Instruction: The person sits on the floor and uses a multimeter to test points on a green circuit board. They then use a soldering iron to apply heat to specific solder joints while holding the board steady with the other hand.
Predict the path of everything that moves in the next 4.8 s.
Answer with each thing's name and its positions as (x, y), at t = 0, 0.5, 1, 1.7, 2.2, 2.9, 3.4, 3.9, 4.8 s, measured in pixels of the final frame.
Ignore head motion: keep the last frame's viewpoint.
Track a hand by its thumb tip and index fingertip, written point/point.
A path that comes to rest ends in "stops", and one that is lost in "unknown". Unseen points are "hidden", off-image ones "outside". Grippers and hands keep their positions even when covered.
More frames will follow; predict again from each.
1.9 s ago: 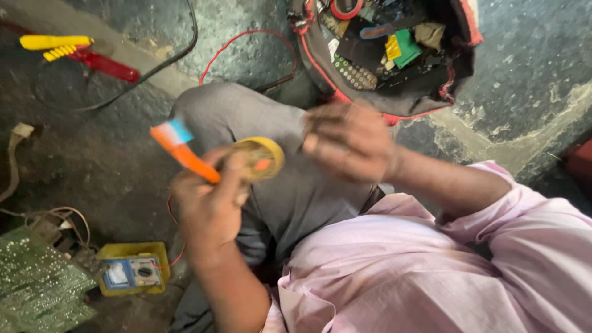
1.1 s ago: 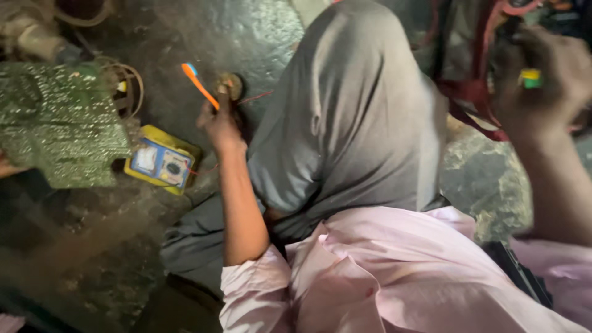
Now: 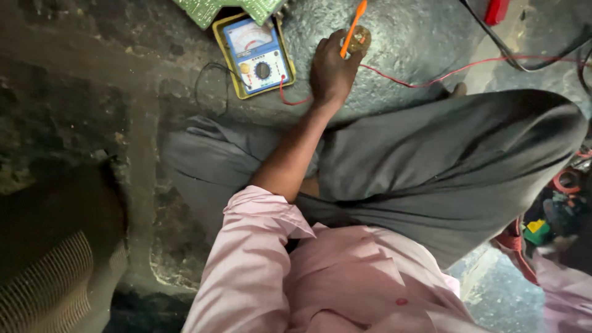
orange toothbrush: (352, 30) (355, 27) (354, 28) (352, 23) (197, 3) (149, 6) (158, 4) stops
multimeter probe with red lead: hidden (385, 32) (383, 37) (388, 27) (365, 32) (314, 29) (308, 31) (312, 31) (314, 31)
green circuit board: (227, 6) (227, 6) (227, 6) (227, 6) outside stops
left hand: (368, 43)/(345, 16) (375, 42)/(354, 18) (373, 46)/(355, 28) (373, 39)/(345, 12) outside outside outside/(182, 5) outside/(184, 8) outside/(185, 10)
right hand: (535, 88)/(544, 67) (379, 35)/(384, 27) (381, 45)/(381, 36) (382, 29)/(390, 23) (372, 39)/(376, 28) (328, 37)/(328, 30) (319, 39)/(319, 29) (324, 37)/(325, 31) (324, 34)/(325, 30)

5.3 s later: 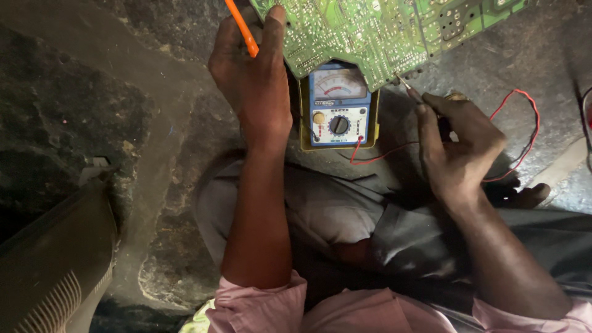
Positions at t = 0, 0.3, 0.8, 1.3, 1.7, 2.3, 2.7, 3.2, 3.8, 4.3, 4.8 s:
orange toothbrush: (239, 19) (239, 19) outside outside (242, 23) (247, 26) (245, 29) stops
multimeter probe with red lead: (414, 94) (436, 98) (430, 113) (425, 107) stops
green circuit board: (385, 26) (384, 24) (313, 12) (320, 12) (389, 17) (396, 22) (393, 27) stops
yellow-handled soldering iron: hidden hidden hidden hidden hidden (526, 124) (522, 126) (522, 128) (516, 132) (510, 137) (504, 135)
left hand: (276, 14)/(267, 34) (276, 11)/(266, 31) outside/(231, 3) outside outside/(255, 4) (266, 3)/(260, 15) (259, 4)/(261, 17) (259, 6)/(265, 31) (261, 10)/(268, 34) (258, 10)/(266, 28) (256, 10)/(264, 30)
right hand: (424, 109)/(428, 103) (445, 113)/(452, 107) (482, 98)/(506, 80) unknown

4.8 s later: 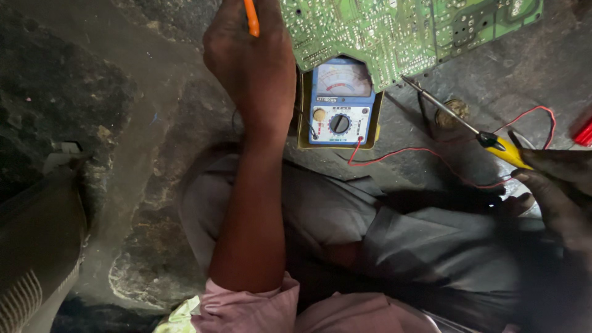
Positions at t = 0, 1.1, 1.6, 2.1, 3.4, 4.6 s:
yellow-handled soldering iron: (494, 143) (498, 138) (503, 137) (503, 138) (504, 134) (505, 131)
left hand: outside/(268, 15) outside/(267, 25) outside/(273, 29) outside/(269, 31) outside/(266, 13) outside/(270, 19)
right hand: (517, 171)/(520, 155) (501, 159)/(482, 167) (525, 155)/(530, 143) (505, 153)/(479, 161) (506, 150)/(472, 164) (516, 148)/(490, 142)

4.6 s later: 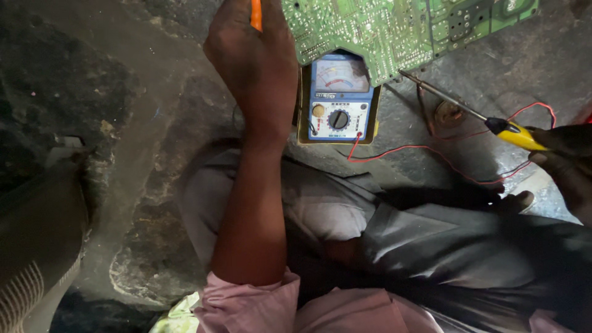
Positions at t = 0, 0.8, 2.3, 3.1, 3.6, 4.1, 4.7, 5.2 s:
orange toothbrush: (256, 12) (257, 12) (313, 11) (383, 78) (388, 77) (370, 110) (351, 53) (346, 51)
yellow-handled soldering iron: (503, 129) (501, 129) (486, 122) (482, 123) (530, 120) (537, 113) (517, 121) (502, 125)
left hand: outside/(269, 15) outside/(274, 13) (310, 48)/(309, 31) (363, 109)/(361, 103) (360, 121)/(359, 115) (355, 120)/(346, 121) (374, 77)/(342, 103) (377, 77)/(342, 103)
right hand: (514, 145)/(489, 140) (521, 144)/(517, 122) (509, 137)/(501, 134) (507, 144)/(497, 131) (520, 143)/(505, 131) (522, 143)/(508, 134) (539, 146)/(531, 135) (534, 153)/(537, 135)

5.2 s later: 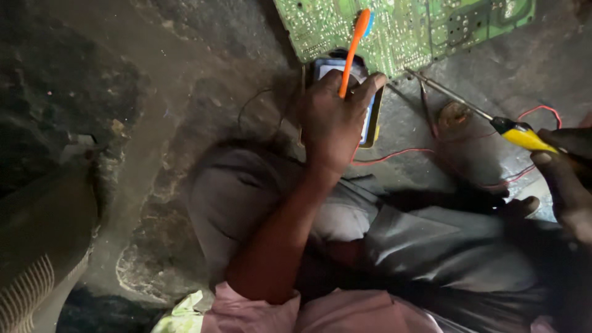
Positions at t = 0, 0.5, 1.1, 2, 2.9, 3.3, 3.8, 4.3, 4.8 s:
orange toothbrush: (352, 54) (351, 54) (350, 56) (362, 55) (364, 55) (365, 55) (363, 56) stops
yellow-handled soldering iron: (509, 129) (509, 130) (502, 134) (495, 136) (499, 126) (486, 140) (480, 141) stops
left hand: (382, 80)/(347, 105) (384, 79)/(349, 104) (380, 80)/(348, 104) (377, 80)/(361, 98) (378, 77)/(358, 97) (377, 78)/(357, 100) (375, 79)/(352, 102) (375, 79)/(354, 96) (374, 81)/(347, 102)
right hand: (541, 157)/(544, 139) (537, 151)/(536, 142) (531, 163)/(535, 148) (523, 164)/(526, 143) (527, 153)/(526, 133) (511, 172)/(513, 156) (502, 165)/(507, 147) (500, 161)/(503, 142) (505, 166)/(511, 143)

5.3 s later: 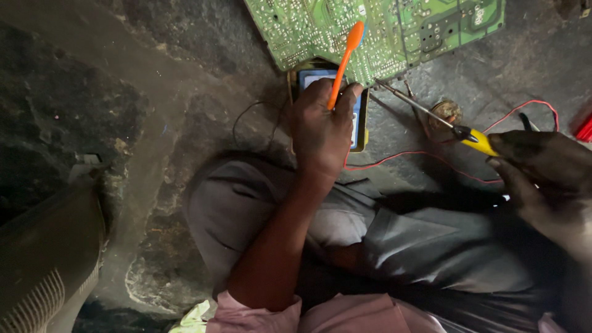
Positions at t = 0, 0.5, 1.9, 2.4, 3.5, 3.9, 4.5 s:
orange toothbrush: (343, 67) (343, 69) (345, 72) (351, 65) (355, 62) (360, 74) (363, 82)
left hand: (359, 87)/(334, 109) (356, 87)/(338, 102) (352, 94)/(338, 94) (354, 87)/(347, 97) (346, 88)/(337, 97) (348, 93)/(334, 106) (350, 98)/(337, 110)
right hand: (494, 163)/(499, 144) (493, 157)/(499, 144) (503, 166)/(503, 149) (510, 171)/(506, 151) (494, 161)/(495, 153) stops

